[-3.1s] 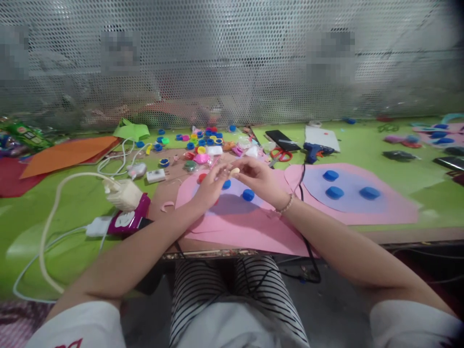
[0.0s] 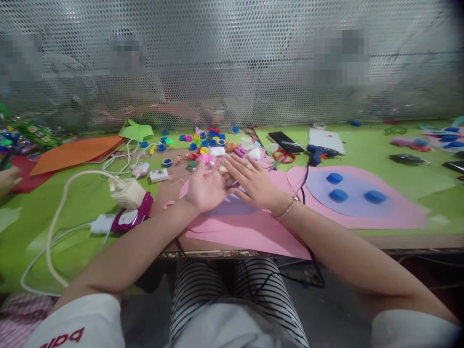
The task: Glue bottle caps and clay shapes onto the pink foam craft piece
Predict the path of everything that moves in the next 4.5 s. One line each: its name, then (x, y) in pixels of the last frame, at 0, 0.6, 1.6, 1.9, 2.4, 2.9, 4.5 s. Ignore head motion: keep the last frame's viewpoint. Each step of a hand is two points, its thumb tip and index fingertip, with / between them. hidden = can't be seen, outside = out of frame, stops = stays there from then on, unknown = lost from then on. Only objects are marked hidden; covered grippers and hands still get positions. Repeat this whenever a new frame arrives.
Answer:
pale yellow clay piece: (223, 170) hidden (229, 173) (227, 173) (222, 174) (218, 174) (217, 178)
left hand: (202, 155)/(237, 157) (198, 154)/(230, 152) (219, 172)/(237, 162) (214, 164)/(239, 162) (219, 167)/(233, 161) (217, 163)/(231, 156) (200, 158)/(229, 157)
right hand: (229, 194)/(222, 163) (221, 202)/(214, 171) (230, 187)/(231, 153) (224, 195)/(219, 164) (222, 198)/(215, 168) (225, 195)/(218, 164) (220, 203)/(217, 169)

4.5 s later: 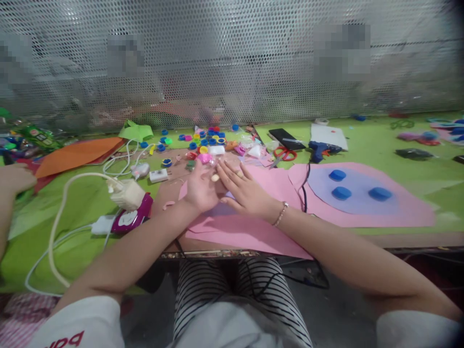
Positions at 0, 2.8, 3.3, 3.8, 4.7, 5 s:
pale yellow clay piece: (215, 178) hidden hidden hidden (226, 179) (226, 178)
left hand: (198, 157)/(227, 156) (207, 161)/(230, 161) (212, 163)/(230, 163) (204, 156)/(230, 158) (188, 152)/(223, 149) (197, 154)/(229, 155)
right hand: (219, 203)/(215, 168) (218, 205)/(206, 179) (220, 204)/(207, 179) (219, 204)/(207, 179) (229, 195)/(220, 164) (245, 193)/(236, 153)

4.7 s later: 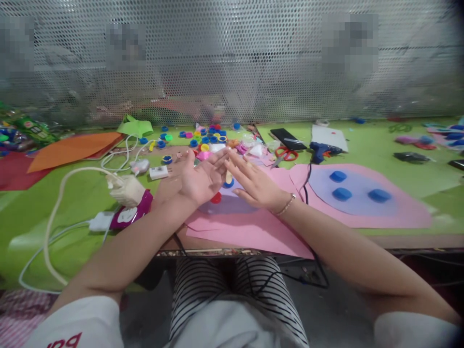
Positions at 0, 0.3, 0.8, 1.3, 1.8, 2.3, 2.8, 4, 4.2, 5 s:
pale yellow clay piece: (229, 177) (230, 176) (236, 174) (228, 178) (220, 176) (221, 176) (222, 175) (220, 176) (220, 174) (217, 181)
left hand: (191, 148)/(227, 146) (200, 150)/(233, 152) (203, 150)/(233, 153) (217, 158)/(234, 158) (226, 172)/(232, 158) (228, 166)/(233, 154) (228, 168)/(234, 156) (218, 158)/(231, 155) (211, 153)/(230, 153) (209, 155)/(235, 159)
right hand: (233, 193)/(224, 162) (249, 191)/(242, 151) (252, 190)/(235, 153) (251, 190)/(232, 156) (237, 187)/(225, 161) (235, 188)/(224, 161) (244, 180)/(228, 157) (233, 191)/(222, 163) (233, 191)/(222, 164) (226, 200)/(216, 169)

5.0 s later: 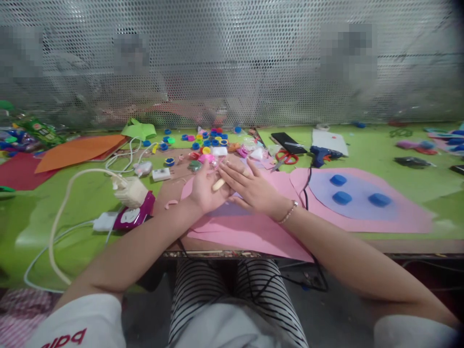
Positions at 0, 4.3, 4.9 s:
pale yellow clay piece: (219, 184) (222, 196) (225, 182)
left hand: (211, 158)/(236, 162) (222, 174)/(235, 169) (230, 175)/(230, 164)
right hand: (227, 203)/(217, 172) (233, 204)/(224, 166) (228, 202)/(219, 187)

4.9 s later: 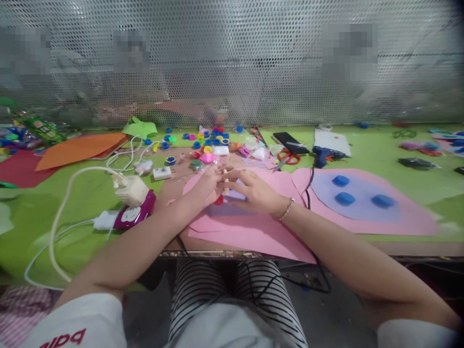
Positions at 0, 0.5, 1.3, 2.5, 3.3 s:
pale yellow clay piece: (226, 182) (228, 172) (241, 170) (239, 178) (237, 176)
left hand: (232, 174)/(231, 163) (228, 165)/(227, 162) (236, 178)/(231, 173) (241, 181)/(241, 183) (241, 178)/(243, 177)
right hand: (229, 202)/(220, 186) (235, 190)/(227, 188) (244, 168)/(247, 163) (241, 172)/(238, 167) (240, 170)/(232, 167)

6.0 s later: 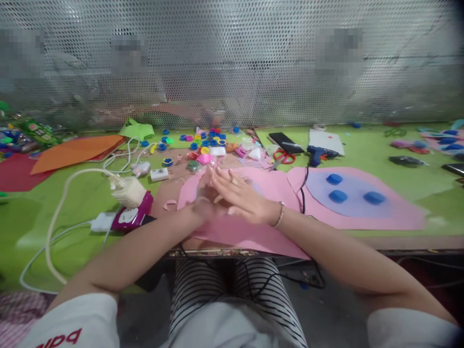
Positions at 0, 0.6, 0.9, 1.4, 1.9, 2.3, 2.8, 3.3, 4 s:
pale yellow clay piece: hidden (218, 189) (225, 197) (218, 193) (220, 184) (223, 182) (224, 188) stops
left hand: (212, 173)/(231, 170) (199, 154)/(235, 156) (216, 166)/(245, 171) (220, 162)/(247, 169) (228, 173)/(234, 175) (217, 179)/(218, 174) stops

